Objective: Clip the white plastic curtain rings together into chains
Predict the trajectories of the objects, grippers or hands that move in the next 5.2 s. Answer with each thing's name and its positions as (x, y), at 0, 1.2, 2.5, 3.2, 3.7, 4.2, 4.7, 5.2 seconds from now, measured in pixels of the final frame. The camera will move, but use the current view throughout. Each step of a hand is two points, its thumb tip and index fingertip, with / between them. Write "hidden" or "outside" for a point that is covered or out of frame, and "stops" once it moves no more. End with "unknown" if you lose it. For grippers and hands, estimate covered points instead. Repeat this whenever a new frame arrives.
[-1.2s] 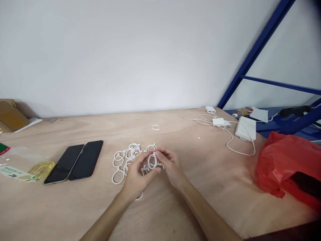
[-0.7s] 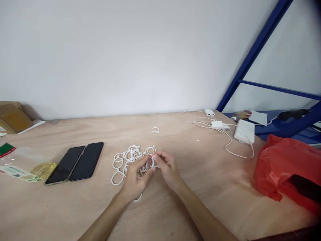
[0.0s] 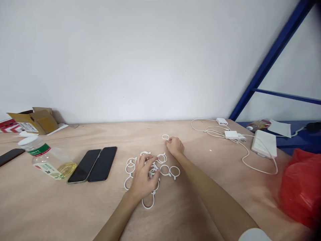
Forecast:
pile of white plastic curtain rings: (143, 167) (143, 167) (143, 167) (143, 167) (154, 170) (183, 153) (187, 149) (183, 143)
white plastic curtain ring: (166, 137) (164, 167) hidden hidden hidden hidden hidden hidden
left hand: (157, 170)/(159, 159) (162, 171)/(163, 161) (131, 221)/(125, 189) (130, 221)/(125, 189) (153, 197)/(141, 159) (183, 164)/(169, 141) (184, 162)/(171, 142) (177, 162)/(168, 145)
right hand: (167, 141)/(168, 140) (164, 165)/(160, 164) (190, 212)/(195, 183) (189, 215)/(190, 188) (190, 217)/(190, 190) (193, 218)/(190, 190) (190, 180)/(191, 165) (186, 159)/(187, 151)

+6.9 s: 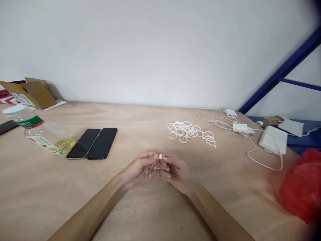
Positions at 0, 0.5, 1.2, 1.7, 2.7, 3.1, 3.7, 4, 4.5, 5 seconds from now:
white plastic curtain ring: (160, 161) (155, 166) (148, 167) (148, 167) hidden hidden hidden hidden hidden hidden
white plastic curtain ring: (183, 139) (183, 139) (165, 148) (156, 160) (160, 160) (156, 162) (156, 162) hidden hidden hidden
white plastic curtain ring: (173, 135) (173, 135) (173, 135) (173, 135) (173, 135) (173, 137) (156, 152) (157, 158) stops
left hand: (159, 155)/(156, 164) (158, 164)/(154, 170) (155, 162)/(154, 156) (158, 152)/(158, 161) (156, 161)/(158, 165) (147, 158)/(154, 157) (154, 148)/(155, 156) (157, 152)/(154, 161) (159, 162)/(160, 164) (157, 165)/(162, 164)
right hand: (162, 157)/(166, 166) (173, 148)/(170, 146) (170, 147)/(169, 150) (161, 156)/(158, 163) (170, 149)/(166, 150) (169, 147)/(169, 139) (161, 151)/(159, 156) (160, 155)/(165, 164) (171, 144)/(169, 141) (177, 139)/(177, 134)

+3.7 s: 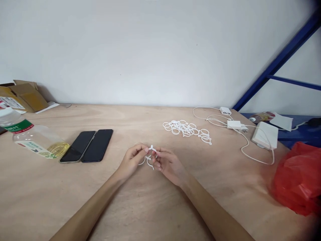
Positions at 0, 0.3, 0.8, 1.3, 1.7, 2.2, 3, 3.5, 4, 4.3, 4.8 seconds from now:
white plastic curtain ring: (151, 152) (152, 158) (153, 159) (152, 160) (152, 160) hidden hidden hidden hidden hidden hidden
white plastic curtain ring: hidden hidden hidden (175, 134) (177, 133) (152, 154) (154, 157) (152, 155) (149, 150) stops
white plastic curtain ring: hidden hidden hidden hidden hidden (176, 137) (176, 137) (176, 137) (173, 145) (162, 142) (152, 158)
left hand: (150, 148)/(151, 156) (152, 152)/(149, 161) (155, 161)/(156, 164) (153, 165)/(158, 164) (155, 160)/(158, 159) (150, 147)/(150, 159) (151, 151)/(146, 162) (155, 157)/(155, 163) (149, 152)/(153, 152) (150, 149)/(152, 148) (153, 147)/(153, 160)
right hand: (156, 151)/(154, 156) (155, 155)/(161, 163) (167, 143)/(164, 140) (173, 138)/(172, 133) (176, 134)/(173, 133) (159, 148)/(155, 157) (158, 152)/(160, 158) (164, 145)/(162, 145) (170, 146)/(169, 147) (165, 143)/(163, 146) (156, 151)/(154, 158)

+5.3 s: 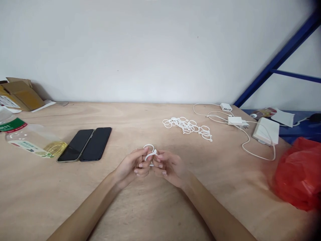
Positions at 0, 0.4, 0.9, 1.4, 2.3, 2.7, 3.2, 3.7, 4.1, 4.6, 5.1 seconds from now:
white plastic curtain ring: (151, 158) (154, 156) (149, 152) hidden hidden hidden hidden hidden hidden hidden hidden
white plastic curtain ring: hidden hidden hidden (186, 136) (167, 153) (155, 153) (152, 155) (152, 149) (148, 152) hidden hidden
white plastic curtain ring: hidden hidden hidden hidden hidden (191, 140) (191, 140) (191, 140) (189, 140) (164, 146) (154, 156)
left hand: (151, 148)/(148, 160) (150, 162)/(140, 161) (151, 152)/(154, 152) (153, 156)/(156, 151) (155, 154)/(157, 151) (153, 147)/(153, 156) (151, 149)/(147, 159) (147, 145)/(146, 155) (148, 151)/(148, 151) (149, 146)/(151, 145) (155, 150)/(151, 160)
right hand: (156, 157)/(158, 161) (155, 167)/(165, 163) (175, 142)/(175, 134) (181, 138)/(183, 134) (169, 138)/(169, 137) (158, 146)/(158, 155) (156, 150)/(159, 156) (160, 144)/(158, 148) (184, 142)/(185, 139) (164, 145)/(165, 147) (155, 151)/(157, 159)

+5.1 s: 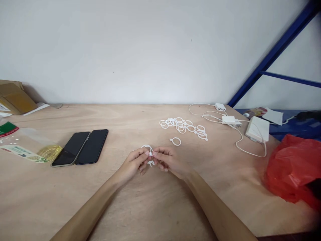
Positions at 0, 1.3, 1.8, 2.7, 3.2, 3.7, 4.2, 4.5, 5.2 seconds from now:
white plastic curtain ring: (151, 157) (145, 153) hidden hidden hidden hidden hidden hidden hidden
white plastic curtain ring: (176, 141) (169, 142) (153, 156) (154, 153) (144, 152) hidden hidden hidden hidden
white plastic curtain ring: hidden hidden hidden hidden (182, 130) (178, 134) (151, 154) (150, 160) (145, 155)
left hand: (152, 151)/(149, 161) (147, 154)/(151, 153) (152, 150)/(152, 160) (147, 150)/(148, 158) (146, 155)/(149, 154) (147, 152)/(150, 150) (150, 150)/(148, 159) (152, 155)/(153, 163) (150, 156)/(151, 157)
right hand: (152, 152)/(154, 159) (167, 141)/(166, 143) (154, 151)/(155, 157) (159, 147)/(161, 155) (179, 139)/(179, 131) (174, 137)/(171, 139) (156, 152)/(151, 156) (153, 154)/(157, 163) (173, 138)/(171, 134)

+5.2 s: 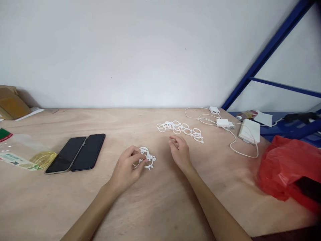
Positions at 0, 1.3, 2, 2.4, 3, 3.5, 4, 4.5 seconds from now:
white plastic curtain ring: (177, 131) (182, 140) (146, 159) (146, 159) (149, 162) (149, 159) (140, 159) hidden
white plastic curtain ring: hidden hidden hidden hidden hidden (162, 130) (162, 129) (159, 140)
right hand: (170, 141)/(168, 137) (179, 141)/(178, 137) (150, 152)/(148, 153) (151, 151)/(151, 154) (149, 158)/(153, 165) (154, 149)/(151, 152) (160, 139)/(163, 132) (158, 142)/(159, 144)

